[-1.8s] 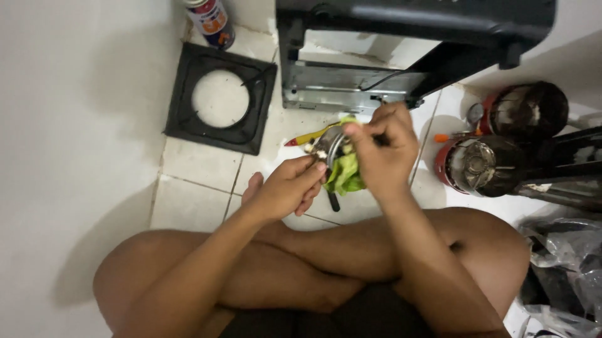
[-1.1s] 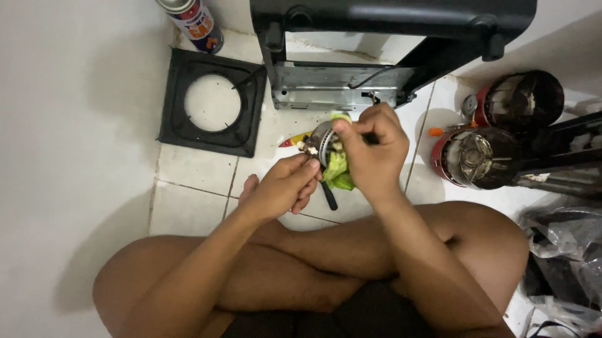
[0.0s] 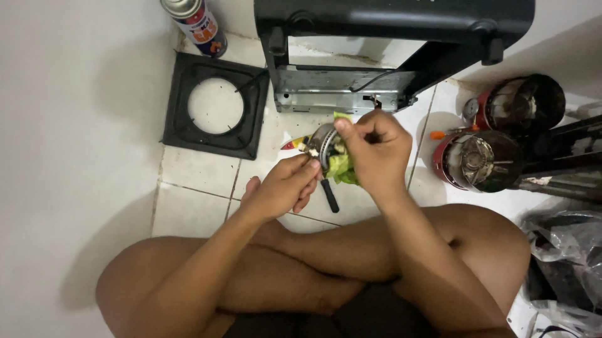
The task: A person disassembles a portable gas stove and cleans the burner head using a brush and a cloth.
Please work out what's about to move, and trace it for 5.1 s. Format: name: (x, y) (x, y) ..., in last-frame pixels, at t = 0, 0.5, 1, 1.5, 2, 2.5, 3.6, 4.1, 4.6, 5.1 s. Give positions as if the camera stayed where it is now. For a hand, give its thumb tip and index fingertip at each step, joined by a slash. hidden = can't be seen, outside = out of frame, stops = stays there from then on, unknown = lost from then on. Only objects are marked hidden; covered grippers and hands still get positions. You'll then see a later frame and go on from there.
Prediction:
metal stove burner head: (325, 144) (318, 132) (306, 128) (292, 105) (303, 113) (303, 108) (321, 130) (319, 139) (323, 140) (323, 133)
green cloth: (341, 165) (357, 156) (334, 163) (308, 155) (305, 164) (309, 174) (323, 185) (319, 185) (318, 188) (312, 184)
left hand: (315, 161)/(316, 180) (299, 151)/(310, 169) (286, 147)/(303, 163) (291, 135)/(294, 146) (290, 137)/(287, 138) (287, 135)/(283, 116) (303, 147)/(300, 131) (299, 144)/(300, 138) (300, 144)/(298, 137) (304, 147)/(302, 136)
right hand: (337, 123)/(354, 142) (389, 95)/(387, 117) (381, 99)/(374, 106) (356, 108)/(352, 110) (354, 110)/(349, 111) (348, 112)/(345, 113) (331, 130)/(334, 109) (331, 127)/(328, 119) (341, 119)/(333, 119) (347, 115)/(340, 114)

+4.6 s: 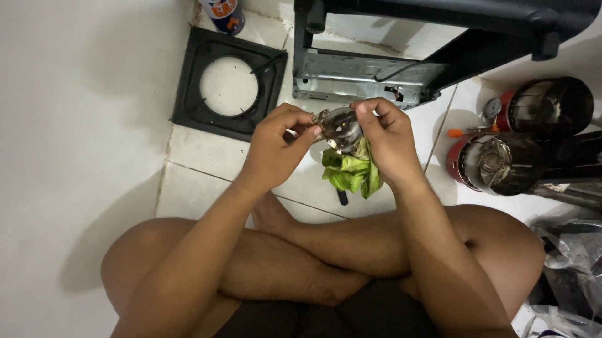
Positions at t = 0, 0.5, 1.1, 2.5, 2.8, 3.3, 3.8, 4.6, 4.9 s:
metal stove burner head: (342, 128) (343, 120) (320, 96) (294, 81) (307, 90) (308, 89) (315, 97) (318, 103) (318, 102)
green cloth: (352, 171) (345, 167) (288, 174) stops
black-handled screwdriver: (342, 196) (342, 196) (342, 196) (360, 111) (349, 118) (347, 118) (346, 128) (339, 133) (338, 134)
left hand: (319, 130)/(318, 123) (322, 133)/(321, 122) (303, 114)/(298, 100) (261, 89)/(275, 112) (275, 97)/(285, 111) (280, 99)/(289, 104) (293, 108)/(293, 99) (309, 124)/(290, 101) (306, 125)/(286, 100)
right hand: (363, 107)/(354, 107) (369, 103)/(361, 102) (336, 138)/(337, 134) (376, 118)/(369, 111) (363, 118)/(357, 113) (373, 114)/(360, 123) (356, 121)/(349, 126) (326, 137)/(329, 125) (334, 132)/(326, 135)

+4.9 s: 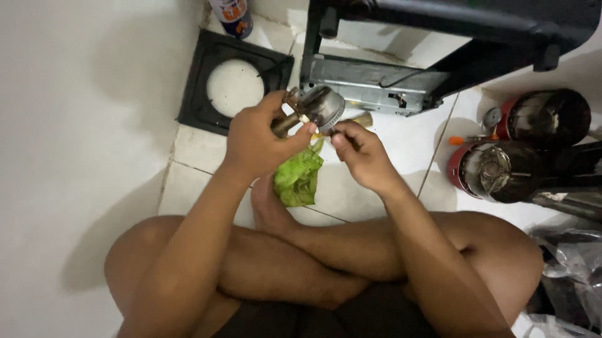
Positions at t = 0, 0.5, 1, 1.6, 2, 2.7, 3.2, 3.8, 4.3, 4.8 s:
metal stove burner head: (323, 106) (318, 104) (317, 104) (322, 111) (327, 114) (318, 110) (312, 108) (312, 90) (312, 94) (322, 103)
black-handled screwdriver: (343, 137) (342, 135) (341, 134) (369, 121) (351, 121) (369, 120) (356, 121) (341, 126) (340, 126) (348, 132)
left hand: (311, 128)/(291, 103) (309, 126)/(291, 105) (309, 123)/(289, 104) (314, 123)/(298, 115) (321, 135)/(294, 109) (314, 134)/(294, 104) (312, 127)/(292, 103) (280, 87)/(283, 110) (291, 96)/(291, 111) (311, 125)/(297, 99)
right hand: (338, 136)/(329, 139) (338, 138)/(331, 128) (338, 135)/(330, 125) (360, 126)/(359, 102) (354, 126)/(351, 105) (366, 126)/(368, 99) (350, 124)/(348, 105) (341, 130)/(333, 110) (344, 131)/(333, 115) (344, 134)/(341, 126)

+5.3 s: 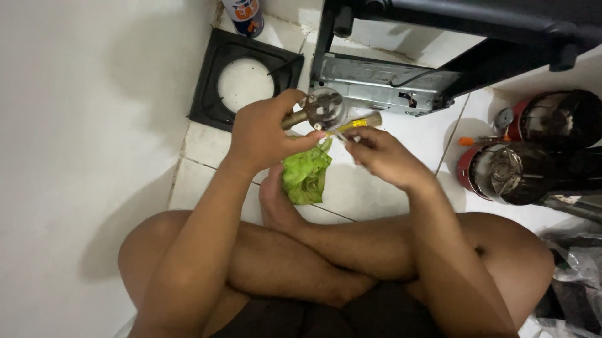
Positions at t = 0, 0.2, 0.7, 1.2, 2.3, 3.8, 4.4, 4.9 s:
metal stove burner head: (325, 108) (319, 105) (319, 105) (317, 106) (322, 88) (328, 96) (330, 101) (331, 101)
black-handled screwdriver: (352, 142) (378, 115) (343, 126) (336, 127) (348, 125) (353, 128) (355, 142) (353, 144)
left hand: (318, 134)/(302, 101) (317, 134)/(305, 103) (319, 132)/(302, 102) (320, 133)/(301, 105) (296, 89)/(297, 114) (310, 109)/(302, 108) (315, 116)/(305, 111) (316, 117)/(305, 111)
right hand: (355, 140)/(348, 133) (369, 128)/(372, 101) (343, 134)/(336, 111) (341, 135)/(332, 114) (355, 130)/(343, 117) (358, 130)/(356, 112) (363, 122)/(351, 116) (362, 124)/(348, 119)

